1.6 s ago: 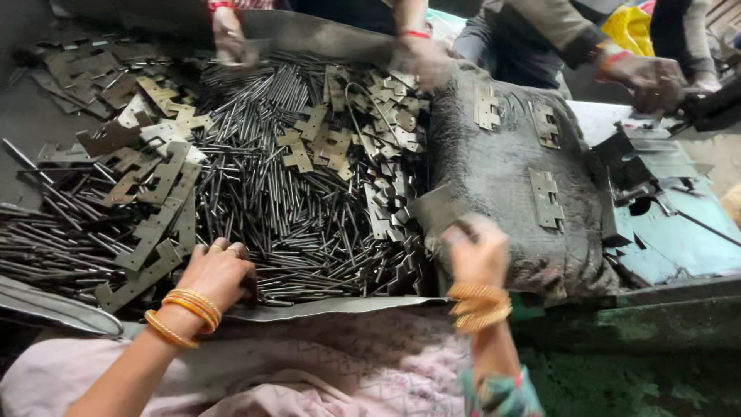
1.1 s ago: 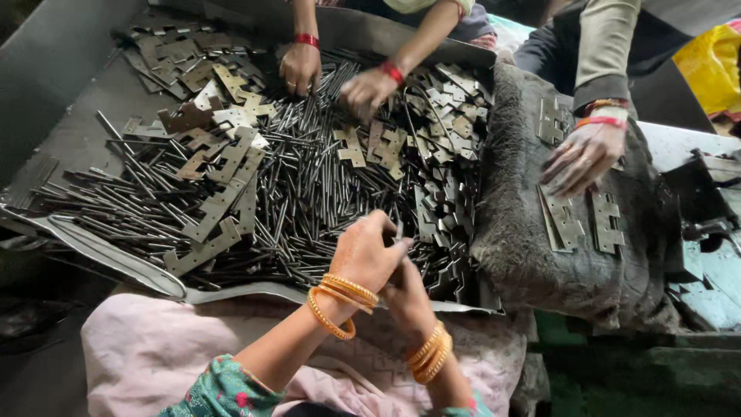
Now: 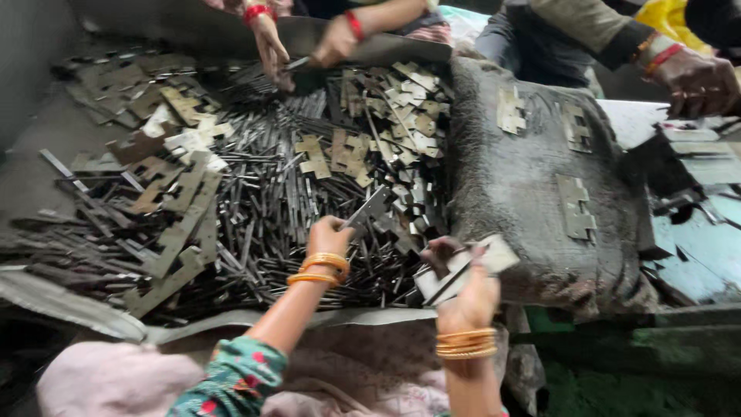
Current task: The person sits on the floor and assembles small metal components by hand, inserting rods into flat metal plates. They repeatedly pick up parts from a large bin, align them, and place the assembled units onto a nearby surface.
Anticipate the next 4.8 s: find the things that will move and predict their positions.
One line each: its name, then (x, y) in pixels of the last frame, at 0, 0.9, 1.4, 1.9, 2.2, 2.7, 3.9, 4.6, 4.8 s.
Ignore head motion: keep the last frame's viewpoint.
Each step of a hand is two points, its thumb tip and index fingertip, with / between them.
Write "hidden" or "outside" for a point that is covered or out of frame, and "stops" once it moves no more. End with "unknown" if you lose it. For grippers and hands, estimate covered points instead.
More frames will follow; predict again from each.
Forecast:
notched metal hinge plate: (469, 266) (303, 270) (440, 220) (525, 209) stops
notched metal hinge plate: hidden hidden (180, 256) (267, 226) (345, 221) (327, 235) (301, 276) (579, 204) (592, 204)
notched metal hinge plate: hidden hidden hidden hidden hidden hidden (192, 251) (206, 240) (224, 233)
metal hinge leaf: (367, 208) (309, 265) hidden hidden hidden hidden hidden hidden hidden
left hand: (354, 228)/(348, 226) (301, 286)/(302, 280) (191, 271)/(185, 251) (260, 244)/(243, 230) (291, 269)/(282, 258) (291, 225)/(295, 222) (307, 291)/(304, 284) (207, 263)/(200, 252) (226, 239)/(221, 236)
right hand: (470, 251)/(451, 247) (323, 250)/(332, 229) (444, 242)/(452, 232) (432, 226)/(438, 231) (337, 240)/(330, 240) (347, 231)/(344, 229) (327, 253)/(320, 242) (564, 215)/(572, 217) (583, 197)/(623, 194)

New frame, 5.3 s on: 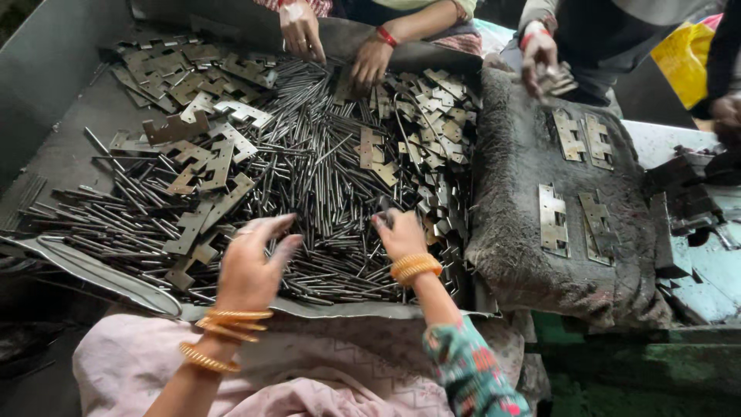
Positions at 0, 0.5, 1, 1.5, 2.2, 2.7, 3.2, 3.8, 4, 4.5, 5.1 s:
notched metal hinge plate: (388, 213) (420, 229) (452, 271) (375, 274) (367, 269) (362, 271) (350, 276) (346, 274) (345, 276) (343, 281) (345, 273)
metal hinge leaf: hidden hidden (389, 189) (374, 269) (361, 265) (354, 271) (344, 275) (340, 274) (339, 276) (337, 281) (340, 274)
left hand: (301, 239)/(292, 219) (369, 216)/(367, 213) (369, 192)/(367, 190) (365, 253)/(356, 231) (341, 272)/(345, 271) (347, 273)/(356, 273) (334, 273)/(351, 278) (332, 293)/(337, 275) (333, 296)/(345, 269) (334, 306)/(342, 301) (315, 310)/(330, 285)
right hand: (373, 230)/(378, 228) (417, 246)/(426, 249) (449, 258)/(442, 252) (402, 243)/(374, 240) (379, 247)/(369, 241) (378, 247)/(358, 235) (367, 245)/(344, 237) (368, 249)/(343, 236) (363, 251)/(339, 241) (358, 260)/(333, 246) (372, 238)/(335, 253)

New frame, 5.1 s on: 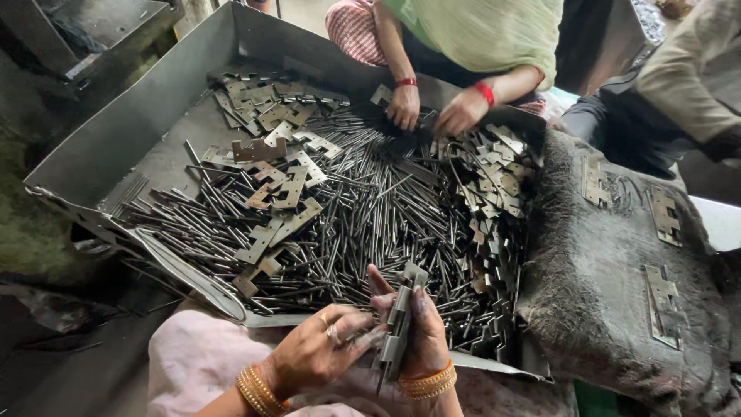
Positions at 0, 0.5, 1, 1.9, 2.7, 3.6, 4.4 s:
notched metal hinge plate: (399, 321) (396, 311) (356, 302) (386, 335) hidden (649, 290) (649, 290)
notched metal hinge plate: hidden hidden hidden hidden (282, 208) (409, 239) (508, 328)
metal hinge leaf: (396, 321) (393, 312) (353, 300) (386, 335) hidden (649, 290) (649, 290)
left hand: (359, 352)/(378, 329) (330, 312)/(343, 308) (285, 304)/(298, 274) (395, 345)/(401, 328) (271, 223)/(269, 225) (359, 259)/(362, 249) (488, 255)/(494, 252)
right hand: (421, 288)/(383, 297) (409, 283)/(385, 268) (385, 281)/(367, 265) (424, 349)/(443, 308) (603, 262)/(665, 271) (414, 253)/(417, 256) (495, 317)/(488, 305)

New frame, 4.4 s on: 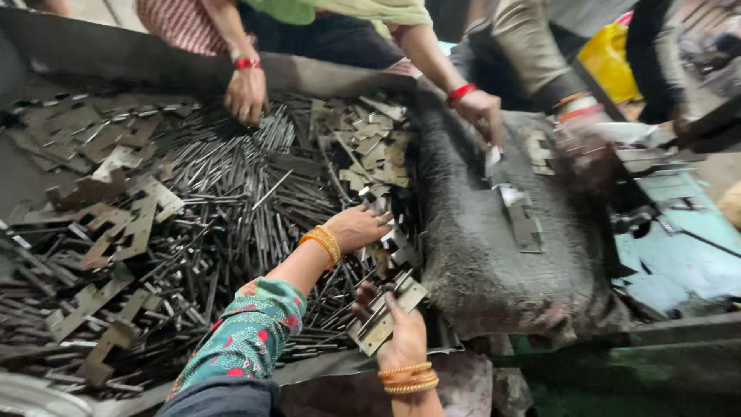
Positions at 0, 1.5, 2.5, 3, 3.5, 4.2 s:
notched metal hinge plate: (388, 315) (446, 221) (462, 228) stops
notched metal hinge plate: (137, 226) (121, 234) (336, 258) (390, 310) (305, 313) (323, 318)
left hand: (374, 233)/(380, 228) (109, 255)/(107, 255) (267, 271)/(268, 269) (353, 230)/(349, 231) (275, 312)/(271, 293) (126, 325)/(125, 342)
right hand: (390, 295)/(382, 285) (456, 243)/(462, 239) (343, 268)/(344, 266) (382, 292)/(375, 282) (307, 298)/(287, 297) (331, 340)/(332, 329)

